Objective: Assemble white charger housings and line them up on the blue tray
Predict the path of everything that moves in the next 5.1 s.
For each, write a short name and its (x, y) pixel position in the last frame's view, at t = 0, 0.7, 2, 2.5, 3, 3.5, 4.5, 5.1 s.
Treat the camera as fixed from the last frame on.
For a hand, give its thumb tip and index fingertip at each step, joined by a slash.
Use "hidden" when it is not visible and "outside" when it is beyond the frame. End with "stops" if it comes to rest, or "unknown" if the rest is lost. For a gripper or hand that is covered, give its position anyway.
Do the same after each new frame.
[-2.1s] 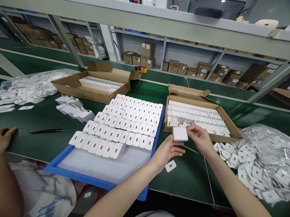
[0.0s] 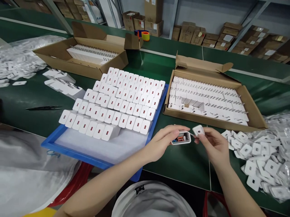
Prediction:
white charger housing: (181, 138) (185, 146) (185, 148) (177, 132) (174, 131) (182, 144) (187, 147) (187, 147)
white slotted charger faceplate: (198, 131) hidden hidden (179, 147) (181, 149) (183, 142) (187, 148) (188, 148)
left hand: (180, 129)/(190, 131) (185, 135)/(197, 141) (194, 149)/(197, 150) (184, 130)/(184, 130) (173, 120)/(181, 129) (181, 128)/(188, 145) (186, 140)/(192, 141) (187, 140)/(193, 142)
right hand: (199, 135)/(197, 132) (194, 151)/(195, 139) (189, 153)/(201, 148) (186, 144)/(191, 134) (183, 147)/(180, 148) (190, 149)/(186, 148) (189, 149)/(187, 138) (187, 148)/(188, 140)

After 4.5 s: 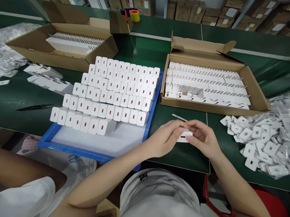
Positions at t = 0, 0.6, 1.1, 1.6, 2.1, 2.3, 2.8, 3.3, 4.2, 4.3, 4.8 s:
white charger housing: (184, 136) (185, 136) (189, 130) (181, 124) (180, 125) (181, 126) (184, 127) (186, 130) (189, 131) (187, 130) (186, 130)
white slotted charger faceplate: (184, 137) (185, 137) (190, 138) (182, 124) (183, 122) (183, 123) (185, 127) (187, 133) (190, 132) (188, 131) (187, 130)
left hand: (183, 128)/(190, 130) (184, 129)/(191, 130) (183, 133)/(189, 122) (175, 116)/(180, 119) (180, 117)/(178, 123) (181, 118)/(177, 126) (182, 122)/(181, 125) (186, 128)/(189, 124) (189, 131)/(193, 125) (188, 129)/(190, 124) (187, 127)/(187, 126)
right hand: (186, 138)/(184, 127) (185, 136)/(186, 128) (193, 139)/(194, 125) (187, 128)/(188, 121) (187, 125)/(183, 125) (186, 124)/(187, 130) (187, 129)/(189, 129) (189, 136)/(190, 128) (192, 134)/(192, 129) (190, 133)/(190, 128) (192, 125)/(190, 130)

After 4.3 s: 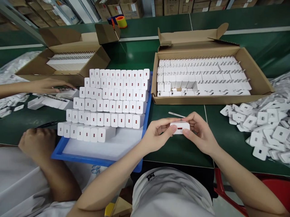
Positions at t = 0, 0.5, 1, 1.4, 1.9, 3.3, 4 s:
white charger housing: (180, 127) (180, 127) (174, 124) (178, 122) (181, 130) (181, 135) (180, 135)
left hand: (179, 127)/(183, 121) (179, 124)/(181, 123) (170, 113)/(174, 130) (175, 127)/(173, 112) (177, 137)/(180, 121) (180, 146)/(180, 128) (178, 145)/(178, 129)
right hand: (182, 130)/(184, 125) (183, 122)/(184, 127) (178, 132)/(182, 116) (184, 129)/(185, 113) (185, 141)/(189, 119) (184, 147)/(193, 130) (184, 147)/(192, 130)

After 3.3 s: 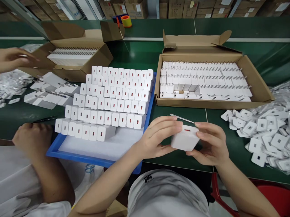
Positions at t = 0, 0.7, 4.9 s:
white slotted charger faceplate: (188, 130) (185, 130) (187, 145)
left hand: (183, 149)/(185, 131) (181, 148)/(182, 132) (181, 151)/(182, 125)
right hand: (187, 150)/(199, 134) (186, 150)/(198, 134) (188, 143)/(192, 150)

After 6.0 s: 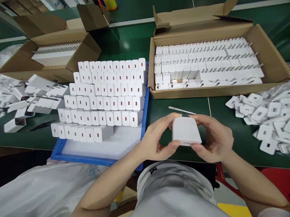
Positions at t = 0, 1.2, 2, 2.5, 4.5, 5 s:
white charger housing: (186, 131) (177, 124) (184, 123) (182, 152) (112, 137) (111, 132)
white slotted charger faceplate: (186, 143) (177, 118) (183, 122) (183, 157) (108, 140) (105, 136)
left hand: (183, 148)/(184, 117) (176, 114)/(175, 129) (179, 126)/(176, 112) (183, 171)/(174, 153) (105, 146)/(97, 152) (92, 151)/(89, 160)
right hand: (189, 143)/(192, 117) (181, 117)/(178, 129) (183, 124)/(183, 126) (179, 151)/(174, 142) unknown

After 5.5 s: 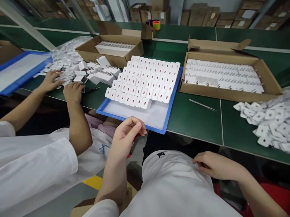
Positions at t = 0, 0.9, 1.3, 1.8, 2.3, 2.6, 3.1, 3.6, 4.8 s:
bunch of white charger housings: hidden hidden hidden hidden (227, 75) (227, 75) (218, 74) (223, 74) (184, 100)
left hand: (141, 122)/(141, 130) (185, 156)/(178, 158) (259, 135)/(239, 133) (225, 113)/(219, 116) (196, 106)/(195, 109) (195, 105)/(194, 108) (193, 103)/(193, 106) (192, 106)/(193, 108) (173, 77)/(174, 77)
right hand: (199, 165)/(197, 168) (208, 161)/(205, 163) (213, 168)/(208, 165) (254, 160)/(243, 151) (228, 76)/(231, 79) (213, 80)/(227, 83) (210, 82)/(228, 80) (207, 80)/(234, 74) (182, 125)/(173, 98)

